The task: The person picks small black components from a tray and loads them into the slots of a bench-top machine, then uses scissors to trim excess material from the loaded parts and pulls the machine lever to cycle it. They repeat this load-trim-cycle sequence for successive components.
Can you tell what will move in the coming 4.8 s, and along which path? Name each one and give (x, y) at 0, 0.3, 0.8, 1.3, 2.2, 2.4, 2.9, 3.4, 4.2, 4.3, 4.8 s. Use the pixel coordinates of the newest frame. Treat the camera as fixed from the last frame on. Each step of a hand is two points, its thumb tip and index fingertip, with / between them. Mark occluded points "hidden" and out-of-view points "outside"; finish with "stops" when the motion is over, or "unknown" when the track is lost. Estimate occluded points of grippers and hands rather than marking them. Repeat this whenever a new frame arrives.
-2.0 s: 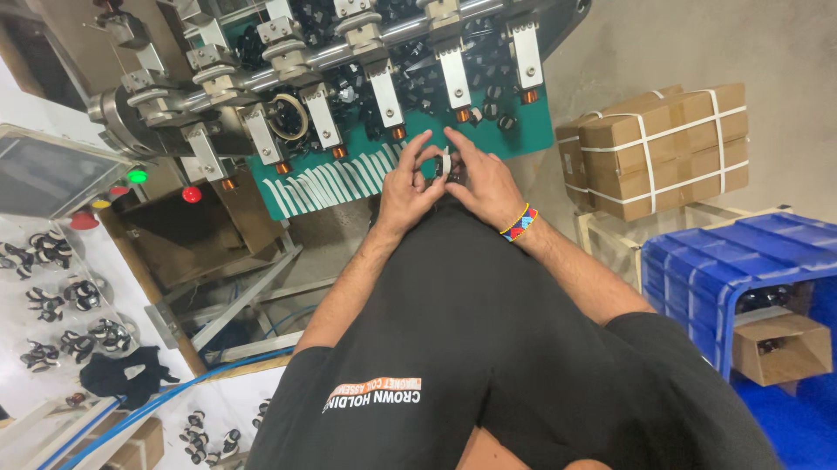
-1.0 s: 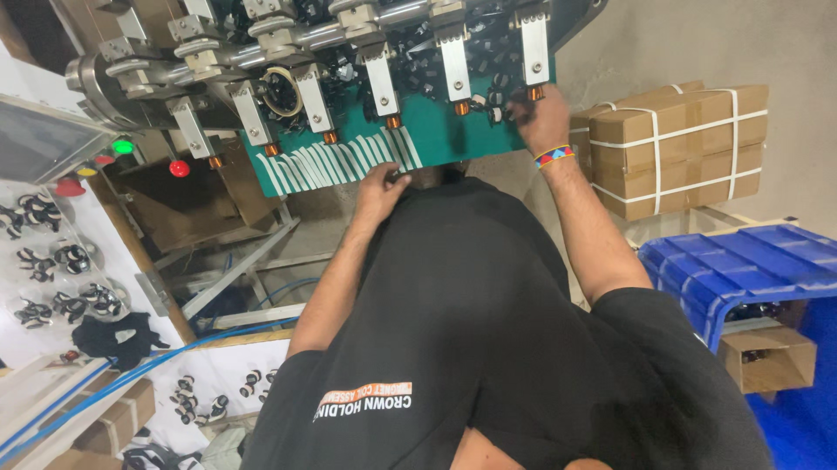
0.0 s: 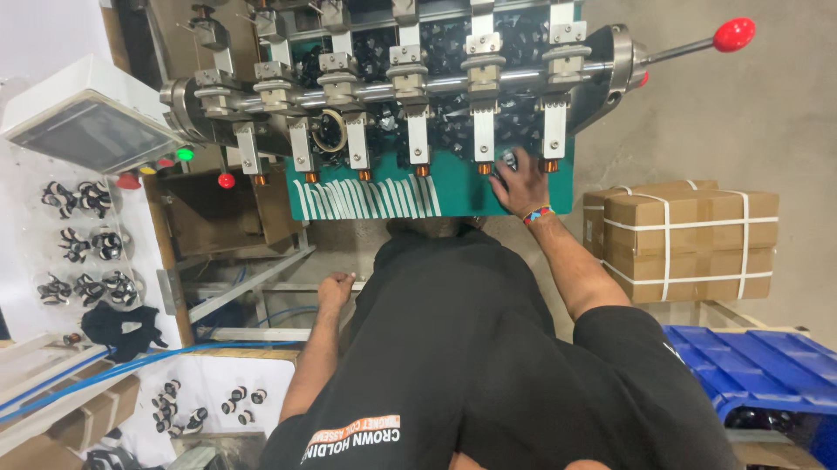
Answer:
bunch of small black taped coils: (511, 161) (506, 166) (496, 172) (495, 170) (248, 379) (229, 407) stops
black cloth: (120, 329) (120, 329) (120, 329) (120, 329) (120, 329) (120, 329) (107, 322) (206, 286) (232, 271) (227, 275) (150, 306)
left hand: (360, 266)/(350, 270) (364, 265)/(354, 270) (356, 275)/(350, 284) (345, 286)/(342, 295) (294, 310)/(279, 298) (204, 343)/(193, 322) (121, 319)/(110, 318) (236, 289)/(218, 262) (268, 252)/(278, 230) (267, 246)/(280, 229) (178, 267)/(166, 282)
right hand: (490, 180)/(497, 160) (494, 184)/(496, 161) (490, 186)/(491, 166) (488, 170)/(493, 152) (262, 385)/(245, 383) (211, 394)/(185, 394) (285, 247)/(283, 236) (238, 269)/(234, 271) (287, 238)/(290, 244) (285, 239)/(292, 246) (317, 273)/(306, 257)

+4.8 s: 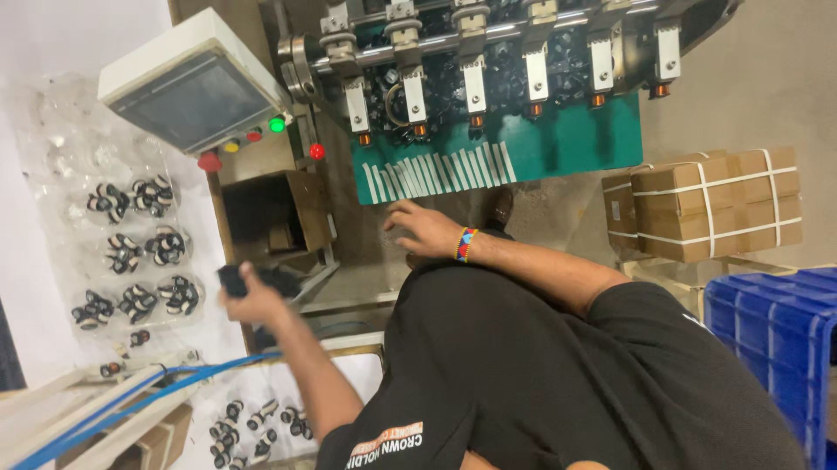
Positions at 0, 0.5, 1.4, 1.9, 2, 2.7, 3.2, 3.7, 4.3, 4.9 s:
black cloth: (249, 281) (165, 358) (174, 344) stops
black-handled scissors: hidden hidden (596, 154) outside outside outside outside outside (716, 11) outside
left hand: (242, 262)/(227, 281) (194, 306)/(153, 316) (542, 161)/(539, 169) outside outside outside outside outside outside outside
right hand: (404, 244)/(392, 227) (555, 164)/(556, 145) (605, 164)/(608, 140) outside outside outside outside outside (741, 21)/outside outside

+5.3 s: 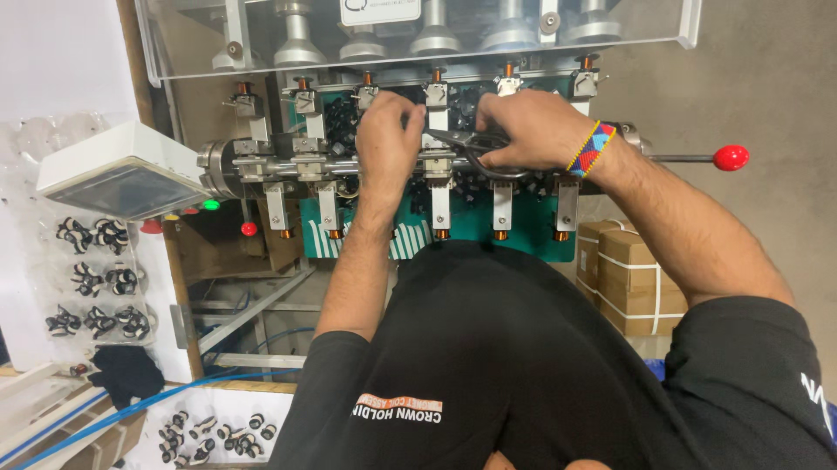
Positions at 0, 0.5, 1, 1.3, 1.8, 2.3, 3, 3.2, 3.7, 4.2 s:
black-handled scissors: (473, 142) (556, 214) (468, 151) (400, 143) (493, 205) (415, 159) (401, 189) (420, 197) (310, 152) (327, 183)
left hand: (422, 104)/(413, 109) (457, 111)/(453, 109) (354, 98)/(347, 107) (364, 114)/(357, 119) (379, 117)/(376, 116) (303, 99)/(303, 102) (308, 113)/(306, 112) (333, 113)/(329, 110) (225, 108)/(223, 112) (239, 110)/(233, 111)
right hand: (486, 162)/(489, 124) (574, 235)/(567, 195) (483, 188)/(486, 133) (415, 160)/(413, 123) (515, 226)/(502, 185) (434, 188)/(429, 139) (423, 209)/(416, 175) (437, 216)/(431, 179) (331, 179)/(326, 132) (341, 202)/(343, 169)

